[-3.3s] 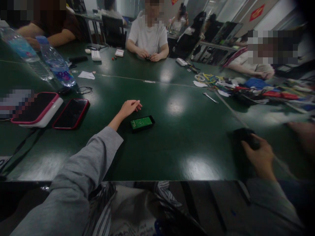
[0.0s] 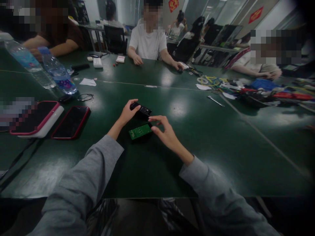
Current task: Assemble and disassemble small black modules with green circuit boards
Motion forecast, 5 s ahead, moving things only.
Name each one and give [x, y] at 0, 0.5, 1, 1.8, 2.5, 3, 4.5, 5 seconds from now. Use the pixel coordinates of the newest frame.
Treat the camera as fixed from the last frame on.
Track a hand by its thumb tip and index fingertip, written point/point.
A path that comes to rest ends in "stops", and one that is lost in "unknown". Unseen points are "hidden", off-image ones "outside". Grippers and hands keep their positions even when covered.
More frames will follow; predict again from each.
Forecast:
black module casing: [141, 134] [146, 134] [174, 118] [163, 107] [159, 106] stops
green circuit board with display: [140, 132] [145, 132] [174, 115] [164, 104] [158, 104] hidden hidden hidden
left hand: [139, 106]/[138, 100] [137, 105]/[136, 99] [133, 103]/[133, 99] [133, 102]/[136, 99] [133, 102]/[136, 99] [134, 103]/[136, 100] [134, 102]/[136, 99] [139, 107]/[138, 99]
right hand: [151, 127]/[149, 120] [150, 140]/[149, 125] [173, 123]/[179, 116] [161, 111]/[169, 105] [160, 114]/[162, 103] [159, 112]/[160, 105] [155, 114]/[156, 105] [156, 114]/[156, 105]

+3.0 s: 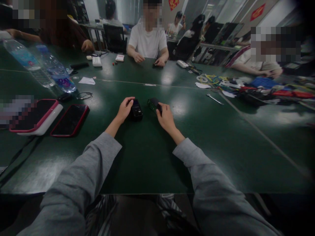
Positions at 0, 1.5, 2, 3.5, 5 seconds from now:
left hand: [132, 101]/[135, 98] [132, 101]/[135, 98] [137, 106]/[136, 97] [137, 103]/[136, 98] [145, 115]/[138, 97]

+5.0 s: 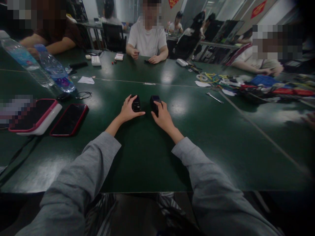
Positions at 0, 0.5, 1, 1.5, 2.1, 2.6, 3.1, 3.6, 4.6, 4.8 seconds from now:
black module casing: [156, 104] [155, 104] [155, 104] [156, 104] [155, 104] [156, 104] [156, 104] [157, 103] [150, 97] [149, 99]
black module casing: [136, 104] [136, 104] [132, 98] [127, 100] [123, 101] [121, 96] stops
left hand: [144, 114]/[137, 96] [144, 115]/[138, 97] [144, 108]/[133, 89] [132, 108]/[127, 95] [129, 110]/[124, 97] [142, 115]/[139, 104] [135, 104]/[137, 101] [128, 102]/[132, 100] [127, 101]/[132, 100] [131, 102]/[134, 101]
right hand: [153, 112]/[154, 102] [154, 112]/[154, 102] [154, 112]/[154, 102] [154, 112]/[155, 102] [154, 112]/[154, 102] [154, 112]/[154, 102] [154, 112]/[155, 102] [156, 111]/[156, 101] [148, 108]/[148, 96] [147, 109]/[148, 99]

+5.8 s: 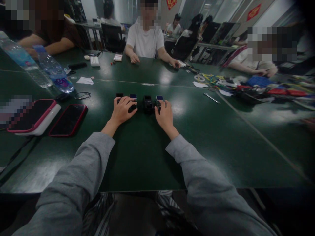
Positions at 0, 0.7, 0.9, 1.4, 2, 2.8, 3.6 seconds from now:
left hand: [136, 109]/[138, 104] [126, 99]/[129, 97] [123, 98]/[126, 96] [124, 99]/[128, 97] [130, 102]/[133, 101] [110, 102]/[114, 97] [114, 106]/[115, 100]
right hand: [157, 108]/[159, 101] [147, 110]/[146, 105] [150, 110]/[145, 105] [149, 110]/[145, 103] [160, 108]/[160, 103] [159, 106]/[163, 99] [160, 107]/[163, 100]

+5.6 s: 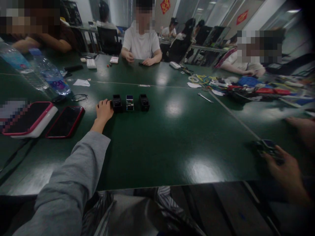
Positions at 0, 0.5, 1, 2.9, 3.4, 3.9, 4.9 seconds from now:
black module casing: [144, 102] [144, 102] [144, 102] hidden hidden hidden [125, 128]

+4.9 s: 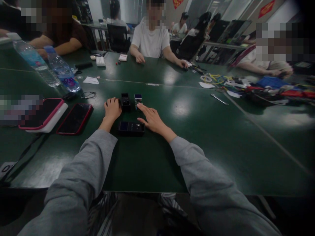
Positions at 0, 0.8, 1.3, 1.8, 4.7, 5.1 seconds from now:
black module casing: [125, 102] [125, 102] [125, 102] [130, 102] [260, 143] [158, 108]
green circuit board with display: [138, 100] [160, 119] [213, 140] [300, 174] hidden hidden
left hand: [119, 106]/[119, 101] [119, 106]/[119, 100] [119, 106]/[119, 100] [125, 106]/[124, 102] [131, 109]/[130, 104] [131, 108]/[130, 104]
right hand: [138, 119]/[136, 106] [165, 128]/[163, 122] unknown

